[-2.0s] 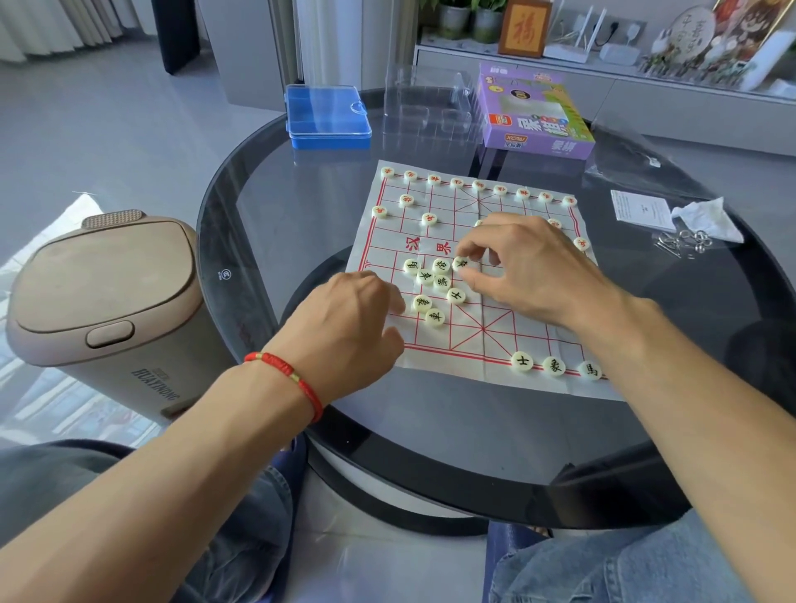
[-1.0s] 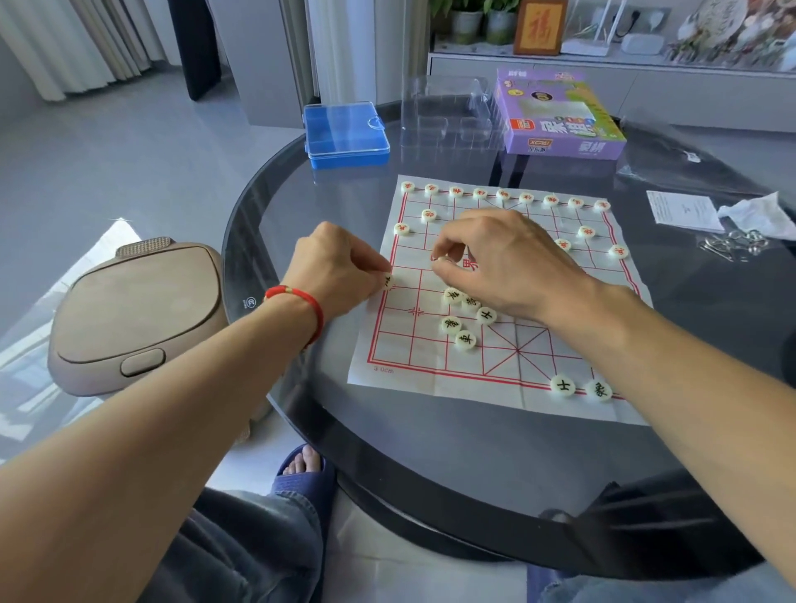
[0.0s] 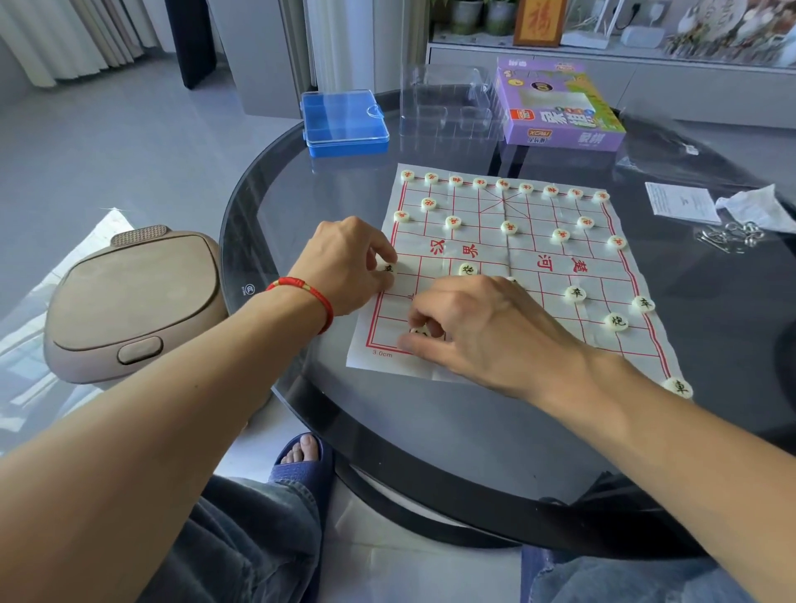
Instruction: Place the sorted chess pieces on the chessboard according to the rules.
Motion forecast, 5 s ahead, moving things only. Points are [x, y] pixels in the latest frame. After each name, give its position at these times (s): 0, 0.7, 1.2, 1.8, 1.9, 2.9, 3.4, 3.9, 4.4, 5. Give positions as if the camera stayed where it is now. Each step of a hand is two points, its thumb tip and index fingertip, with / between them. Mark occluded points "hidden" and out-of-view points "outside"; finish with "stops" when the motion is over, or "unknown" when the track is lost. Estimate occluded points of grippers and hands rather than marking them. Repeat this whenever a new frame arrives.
black horse chess piece: [420, 333] [410, 347] stops
black cannon chess piece: [468, 270] [468, 270] [465, 272] [466, 272] [467, 272] [416, 298] stops
black chariot chess piece: [464, 329] [464, 329] [464, 329] [464, 329] [464, 329] [464, 329] [465, 330] [433, 310] [379, 335] [372, 344]
black elephant chess piece: [450, 313] [450, 313] [450, 313] [450, 313] [450, 313] [450, 313] [450, 313] [450, 313] [446, 313] [452, 352]
left hand: [397, 271]/[395, 250] [392, 291]/[388, 250] [391, 292]/[393, 249] [389, 291]/[393, 246] [390, 291]/[394, 245] [386, 294]/[394, 249] [381, 291]/[388, 244] [422, 307]/[428, 310] [386, 329]/[391, 321] [377, 332]/[382, 324]
right hand: [392, 334]/[421, 325] [392, 348]/[398, 326] [468, 261]/[465, 261] [467, 273]/[452, 258] [466, 273]/[454, 256] [413, 299]/[393, 280] [459, 339]/[476, 322] [414, 317]/[452, 306] [438, 311]/[450, 297] [451, 360]/[442, 342]

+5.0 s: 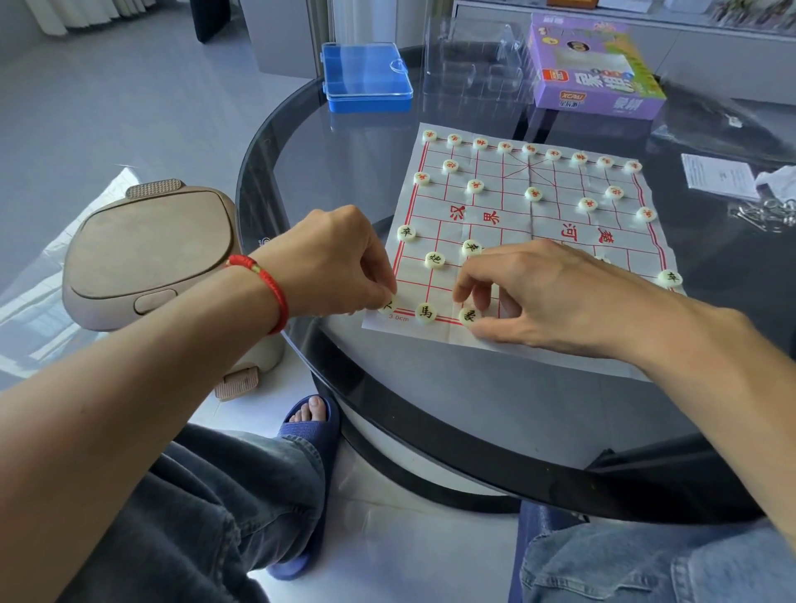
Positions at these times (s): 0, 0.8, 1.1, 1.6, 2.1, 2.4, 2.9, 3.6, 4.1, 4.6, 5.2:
black advisor chess piece: [504, 269] [504, 269] [504, 269] [503, 269] [506, 311] [508, 327] stops
black general chess piece: [489, 256] [489, 256] [489, 256] [489, 256] [489, 256] [489, 256] [489, 256] [510, 255] [542, 330] stops
left hand: [394, 291]/[398, 284] [392, 313]/[401, 286] [395, 307]/[402, 277] [480, 332]/[488, 279] [465, 287]/[461, 237] [442, 261]/[443, 206] [454, 251]/[456, 199] [458, 239]/[476, 216] [468, 238]/[484, 208] [472, 243]/[499, 227] [483, 240]/[492, 209]
right hand: [468, 322]/[461, 304] [462, 324]/[456, 304] [530, 253]/[525, 242] [505, 264]/[514, 250] [501, 316]/[508, 303] [501, 328]/[506, 315] [499, 303]/[504, 289] [504, 259]/[511, 250] [531, 337]/[545, 321] [548, 286]/[551, 288] [568, 276]/[565, 281]

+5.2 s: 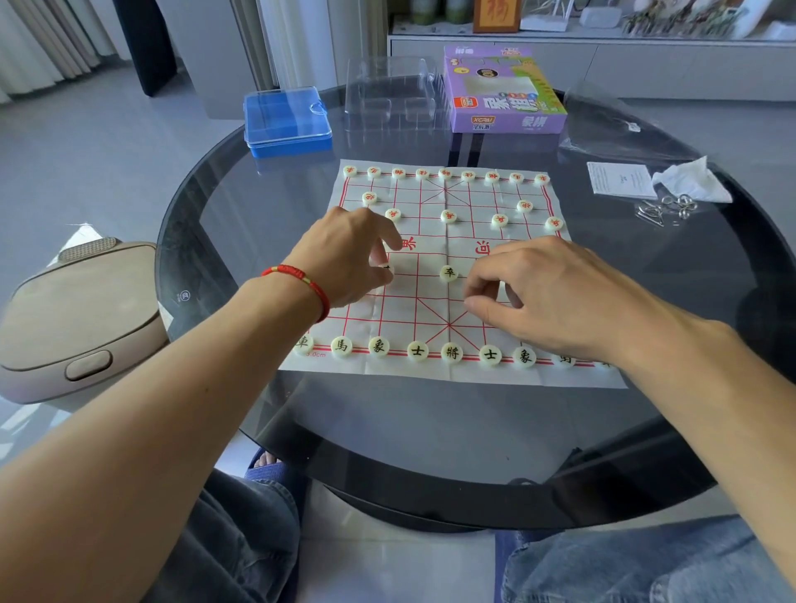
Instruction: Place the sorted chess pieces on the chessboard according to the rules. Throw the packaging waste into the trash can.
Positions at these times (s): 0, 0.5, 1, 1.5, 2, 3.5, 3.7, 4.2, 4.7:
clear plastic packaging tray: [391, 94] [391, 94] [391, 94] [391, 94] [391, 94] [509, 119] [490, 135] [494, 146] [628, 239]
metal wire ring puzzle: [678, 208] [678, 208] [678, 208] [678, 208] [678, 208] [678, 208] [678, 208] [683, 204] outside
left hand: [397, 268]/[404, 237] [354, 235]/[369, 213] [296, 262]/[323, 270] [292, 269]/[321, 273] [381, 142]/[389, 123] [467, 100]/[458, 146] [476, 116]/[484, 134] [476, 133]/[483, 147] [642, 225]/[632, 241]
right hand: [469, 296]/[470, 299] [488, 282]/[487, 288] [628, 247]/[583, 269] [579, 251]/[544, 262] [531, 177]/[512, 162] [639, 157]/[624, 142] [637, 137]/[606, 151] [640, 232]/[633, 224] outside

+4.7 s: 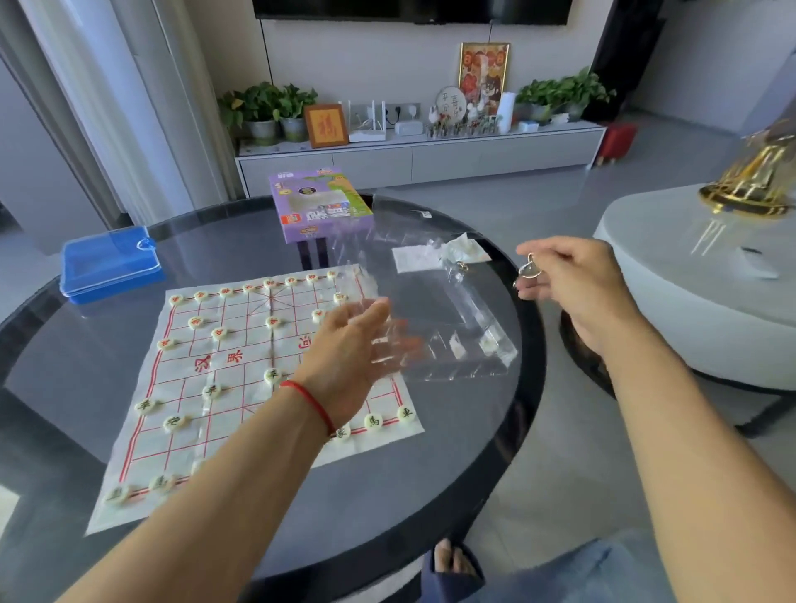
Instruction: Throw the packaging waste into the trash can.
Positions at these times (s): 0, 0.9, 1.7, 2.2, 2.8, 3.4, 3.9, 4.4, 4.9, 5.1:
clear plastic packaging tray: [423, 305] [366, 258] [323, 262] [303, 279] [306, 269] [296, 269] [318, 272] [343, 290] [314, 286] [360, 265]
white instruction leaflet: [417, 257] [417, 257] hidden hidden [410, 268] [417, 293] [417, 288] [331, 240] [296, 272] [329, 261]
metal wire ring puzzle: [530, 267] [420, 289] [373, 301] [354, 302] [338, 274] [330, 300] [345, 286] [375, 323] [343, 312] [394, 302]
metal wire loop puzzle: [461, 267] [455, 271] [372, 248] [315, 311] [285, 293] [282, 308] [284, 301] [313, 323] [276, 321] [331, 298]
left hand: [391, 306]/[399, 315] [320, 266]/[335, 270] [275, 278]/[285, 284] [253, 289]/[265, 297] [230, 280]/[254, 284] [231, 289]/[246, 289] [232, 289]/[259, 291] [270, 300]/[287, 306] [222, 295]/[253, 302] [230, 291]/[257, 308]
right hand: [543, 256]/[519, 254] [467, 281]/[453, 266] [378, 250]/[374, 239] [328, 252]/[319, 255] [396, 289]/[416, 293] [420, 304]/[434, 299] [446, 317]/[432, 294] [364, 238]/[344, 222] [331, 262]/[327, 284] [388, 254]/[379, 262]

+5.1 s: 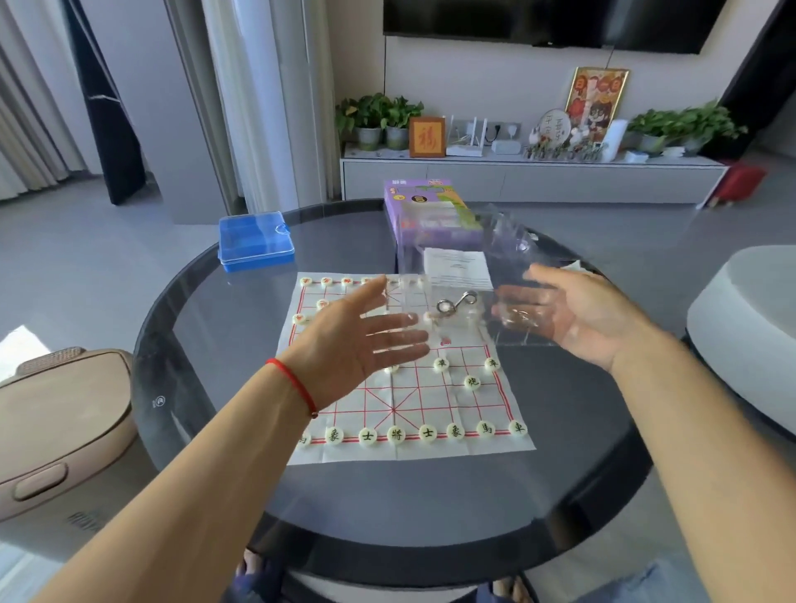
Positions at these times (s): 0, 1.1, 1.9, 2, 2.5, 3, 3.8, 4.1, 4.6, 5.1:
clear plastic packaging tray: [473, 276] [561, 361] [561, 361] [561, 361] [561, 361] [561, 361] [561, 361] [561, 361] [573, 346] [525, 267]
blue plastic case: [255, 240] [255, 240] [261, 236] [259, 240] [324, 221] [530, 292] [596, 326] [584, 332] [608, 309] [543, 236]
white instruction leaflet: [456, 269] [558, 341] [558, 341] [558, 341] [558, 341] hidden hidden hidden hidden hidden
metal wire ring puzzle: [520, 318] hidden hidden hidden hidden hidden [632, 402] [632, 402] [654, 380] [613, 261]
metal wire loop puzzle: [456, 303] [577, 395] [577, 395] [577, 395] [577, 395] [577, 395] [577, 395] [577, 395] [588, 375] [566, 275]
left hand: [390, 284]/[399, 301] [375, 302]/[389, 297] [269, 244]/[239, 243] [267, 247]/[226, 245] [284, 234]/[260, 209] [517, 333]/[501, 303] [568, 355]/[552, 328] [570, 356]/[551, 319] [565, 311]/[538, 310] [521, 244]/[503, 243]
right hand: [526, 272]/[514, 278] [596, 364]/[578, 381] [411, 308]/[392, 310] [412, 311]/[394, 314] [416, 266]/[408, 248] [567, 282]/[570, 311] [648, 321]/[637, 332] [603, 334]/[629, 323] [678, 317]/[669, 331] [599, 254]/[589, 252]

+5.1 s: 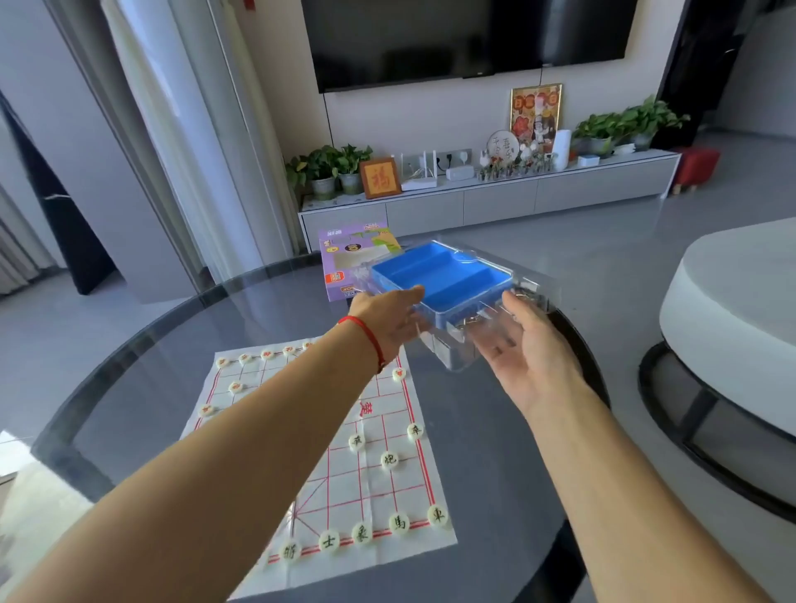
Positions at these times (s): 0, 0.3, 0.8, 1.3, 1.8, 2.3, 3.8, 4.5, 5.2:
clear plastic packaging tray: [458, 305] [488, 286] [481, 284] [482, 285] [484, 283] [476, 282] [338, 286] [273, 298] [113, 331]
blue plastic case: [440, 281] [467, 255] [454, 246] [452, 247] [448, 245] [441, 245] [252, 268] [146, 287] outside
purple cardboard game box: [354, 255] [354, 255] [335, 258] [331, 264] [311, 268] [302, 264] [143, 229] outside outside
metal wire ring puzzle: [525, 293] [532, 280] [524, 273] [523, 274] [521, 272] [519, 269] hidden hidden hidden
metal wire loop puzzle: [473, 320] [481, 296] [473, 291] [471, 291] [468, 289] [468, 288] hidden [267, 321] hidden
left hand: [426, 291]/[414, 290] [370, 285]/[369, 279] [357, 273]/[338, 273] [319, 299]/[321, 274] [383, 290]/[352, 269] [303, 247]/[307, 268] [108, 268]/[145, 251] [7, 321]/[19, 277] outside
right hand: [500, 291]/[496, 288] [513, 275]/[512, 273] [504, 271]/[503, 265] [504, 272]/[506, 266] [501, 270]/[503, 265] [500, 265]/[501, 263] [395, 271]/[387, 278] [295, 277]/[296, 279] [2, 276]/[94, 272]

